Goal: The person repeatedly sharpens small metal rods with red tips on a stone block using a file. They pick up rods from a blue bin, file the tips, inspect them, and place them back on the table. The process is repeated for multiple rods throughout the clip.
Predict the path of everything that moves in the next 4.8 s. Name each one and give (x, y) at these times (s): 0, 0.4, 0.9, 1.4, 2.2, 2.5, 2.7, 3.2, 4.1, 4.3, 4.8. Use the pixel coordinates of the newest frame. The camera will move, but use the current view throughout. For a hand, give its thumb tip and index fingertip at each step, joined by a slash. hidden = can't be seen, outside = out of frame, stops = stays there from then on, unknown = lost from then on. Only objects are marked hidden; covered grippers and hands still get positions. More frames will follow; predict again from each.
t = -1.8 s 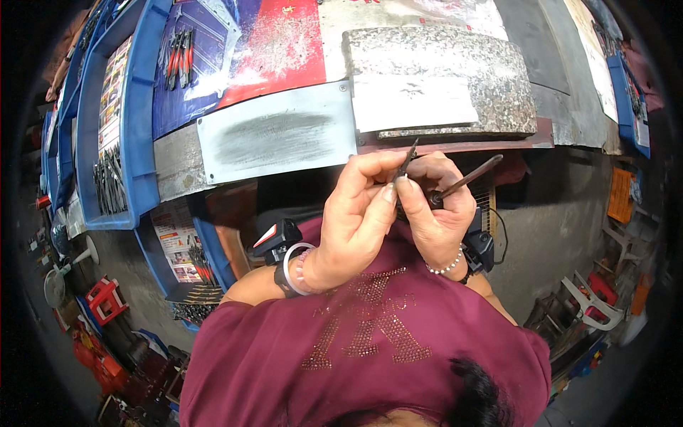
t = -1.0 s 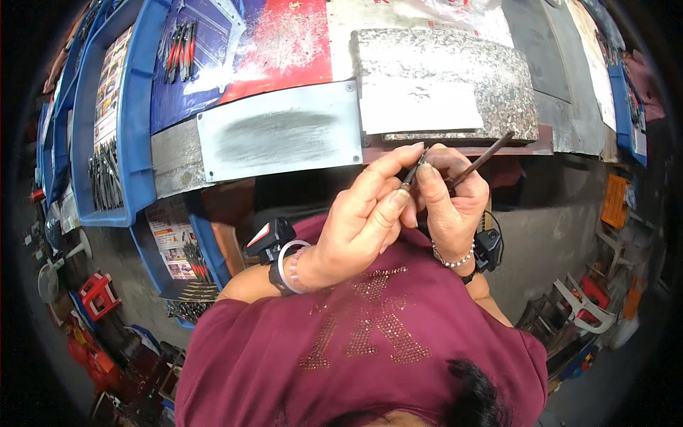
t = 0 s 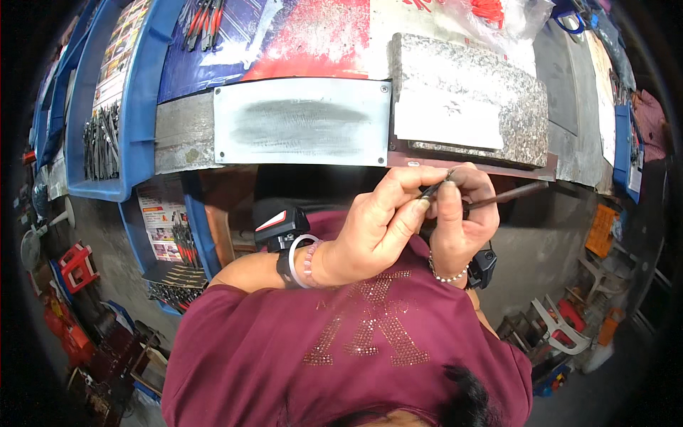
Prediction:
screwdriver-like file with black and red handle: (474, 205) (464, 205) (458, 216) (463, 188) (456, 209) (476, 195) (456, 207) (481, 167) (509, 163) (511, 162) (501, 156)
black tweezers with red grip: (427, 193) (428, 194) (417, 185) (418, 179) (422, 189) (429, 202) (418, 193) (391, 183) (211, 5) (209, 5) hidden
left hand: (422, 206)/(436, 173) (420, 205)/(435, 173) (405, 194)/(420, 166) (406, 193)/(420, 164) (414, 201)/(426, 160) (419, 206)/(433, 167) (412, 207)/(428, 164) (386, 167)/(419, 159) (209, 8)/outside (210, 8)/outside outside
right hand: (443, 183)/(446, 183) (443, 180)/(441, 181) (413, 186)/(426, 186) (435, 174)/(423, 176) (434, 176)/(422, 181) (433, 180)/(431, 183) (415, 172)/(425, 175) (475, 156)/(441, 162) (495, 139)/(483, 143) (492, 139)/(481, 145) (475, 144)/(472, 150)

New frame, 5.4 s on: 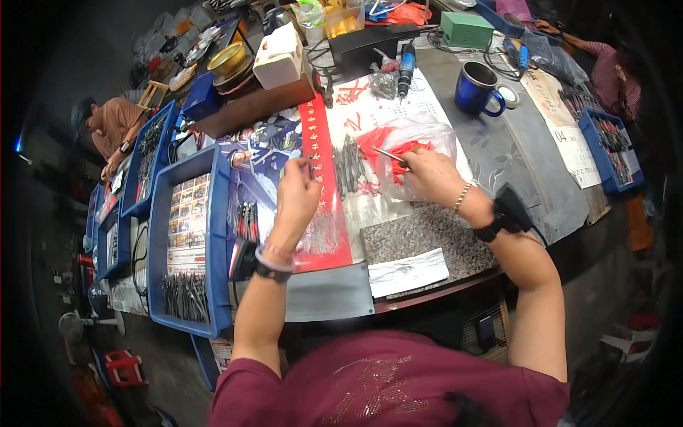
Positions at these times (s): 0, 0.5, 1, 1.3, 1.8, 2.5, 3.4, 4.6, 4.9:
screwdriver-like file with black and red handle: (403, 161) (400, 158) (457, 178) (478, 228) (463, 268) (398, 295) (470, 274) (406, 299) (431, 306)
black tweezers: (311, 171) (299, 285) (346, 298) (398, 277) (413, 280) (362, 281) (408, 281) (388, 289) (392, 285)
red plastic grip insert: hidden hidden hidden (432, 237) (418, 264) (365, 279) (404, 282) (399, 283) (398, 284)
left hand: (311, 182)/(302, 163) (312, 284)/(302, 257) (326, 286)/(329, 263) (382, 266)/(393, 260) (404, 253)/(415, 249) (350, 257)/(366, 258) (392, 286)/(393, 280) (381, 293)/(382, 284) (383, 290)/(382, 283)
right hand: (408, 170)/(410, 166) (397, 176)/(405, 167) (440, 182)/(439, 173) (450, 235)/(440, 231) (436, 271)/(428, 261) (377, 296)/(370, 279) (455, 269)/(451, 267) (393, 290)/(388, 281) (397, 291)/(394, 280)

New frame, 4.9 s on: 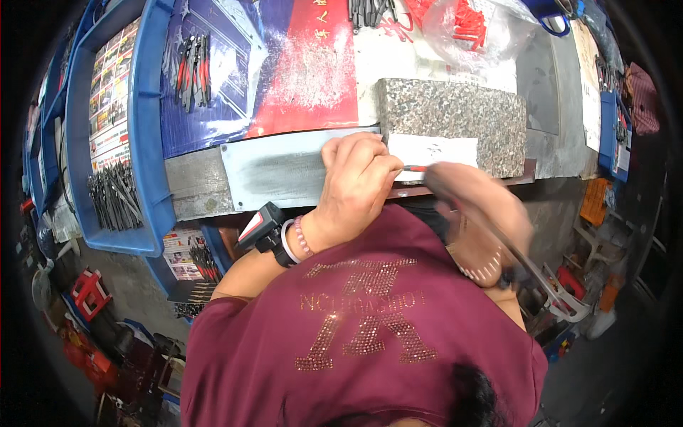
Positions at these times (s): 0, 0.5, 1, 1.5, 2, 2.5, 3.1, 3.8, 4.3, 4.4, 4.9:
screwdriver-like file with black and red handle: (491, 226) (511, 206) (484, 181) (513, 185) (529, 228) (481, 203) (464, 184) (463, 183) (457, 194) (451, 196) (451, 174)
black tweezers: (409, 168) (417, 168) (411, 168) (419, 169) (429, 167) (433, 165) (432, 171) (431, 177) (425, 168) (427, 169) (430, 172)
red plastic grip insert: (416, 168) (426, 168) (415, 168) (423, 168) (424, 168) (426, 166) (421, 176) (424, 182) hidden hidden hidden
left hand: (391, 170)/(398, 162) (389, 171)/(396, 165) (386, 170)/(396, 163) (388, 171)/(396, 164) (384, 170)/(392, 164) (383, 171)/(392, 169) (407, 182)/(415, 174) (415, 189)/(415, 184) (414, 184)/(425, 152) (414, 188)/(426, 158) (418, 190)/(423, 173)
right hand: (443, 190)/(441, 172) (523, 198)/(476, 168) (483, 167)/(456, 158) (520, 172)/(477, 160) (519, 198)/(498, 173) (479, 191)/(465, 183) (442, 166)/(431, 157) (441, 171)/(426, 163) (416, 174)/(429, 168) (417, 171)/(429, 168) (429, 163)/(426, 173)

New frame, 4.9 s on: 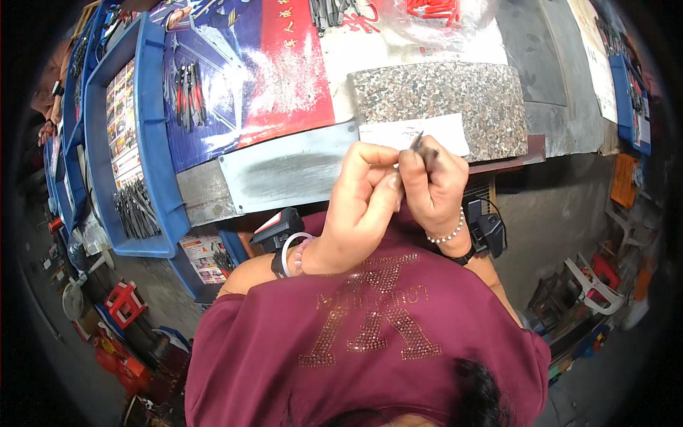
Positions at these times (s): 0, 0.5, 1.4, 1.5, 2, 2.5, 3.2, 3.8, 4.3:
screwdriver-like file with black and red handle: (429, 158) (440, 170) (466, 160) (474, 158) (430, 197) (438, 209) (439, 222) (451, 216) (423, 227)
black tweezers: (406, 158) (408, 185) (385, 167) (390, 168) (403, 168) (413, 181) (402, 188) (407, 191) (396, 197)
left hand: (394, 179)/(398, 160) (399, 191)/(402, 176) (378, 183)/(378, 166) (381, 184)/(380, 168) (386, 190)/(388, 174) (392, 203)/(397, 182) (388, 207)/(390, 187) (397, 210)/(397, 190) (384, 214)/(385, 197)
right hand: (399, 149)/(405, 161) (412, 160)/(408, 180) (442, 140)/(449, 134) (449, 138)/(456, 132) (393, 166)/(404, 170) (394, 181)/(410, 185) (396, 194)/(408, 189) (410, 196)/(416, 191) (395, 198)/(403, 189)

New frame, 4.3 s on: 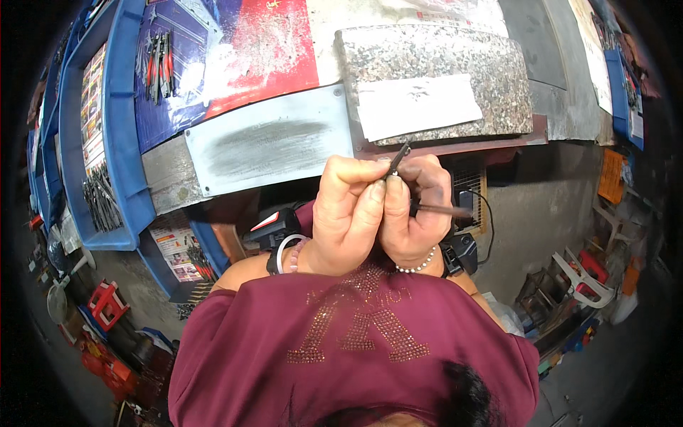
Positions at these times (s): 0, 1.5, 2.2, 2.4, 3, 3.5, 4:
screwdriver-like file with black and red handle: (425, 207) (455, 194) (400, 220) (436, 190) (408, 196) stops
black tweezers: (392, 171) (401, 202) (368, 179) (358, 179) (159, 51) hidden hidden
left hand: (378, 192)/(379, 170) (388, 217)/(403, 184) (355, 200)/(356, 172) (346, 191)/(351, 153) (155, 58)/(153, 49) outside outside
right hand: (390, 173)/(401, 162) (428, 182)/(412, 190) (358, 188)/(370, 179) (411, 178)/(387, 184) (381, 194)/(379, 190) (390, 202)/(390, 197) (387, 204)/(389, 199)

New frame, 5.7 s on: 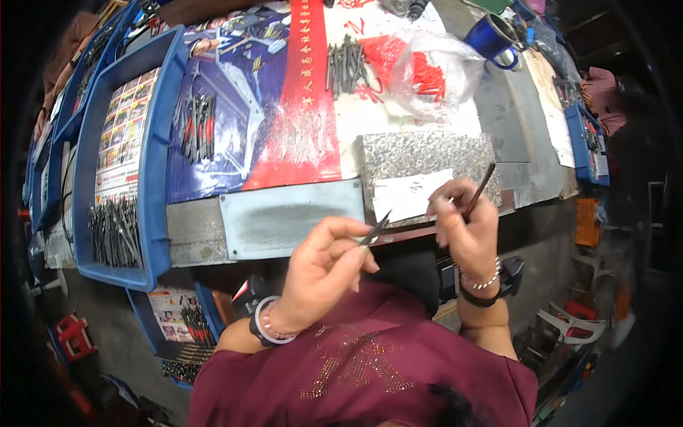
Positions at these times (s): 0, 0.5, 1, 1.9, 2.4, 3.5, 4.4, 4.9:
screwdriver-like file with black and red handle: (467, 212) (423, 84) (423, 80) (417, 257) (430, 259) (422, 284) (429, 293) (418, 297)
black tweezers: (366, 239) (307, 264) (338, 286) (350, 273) (352, 280) (368, 276) (375, 284) (370, 277)
left hand: (360, 252)/(363, 230) (308, 277)/(306, 258) (337, 302)/(349, 278) (352, 263)/(361, 258) (355, 261)/(361, 260) (349, 251)/(365, 235) (358, 255)/(375, 241) (352, 250)/(368, 236)
right hand: (439, 196)/(435, 201) (429, 92)/(426, 88) (430, 89)/(427, 81) (379, 267)/(380, 261) (402, 262)/(394, 247) (386, 277)/(384, 270) (392, 276)/(393, 270) (385, 281)/(384, 273)

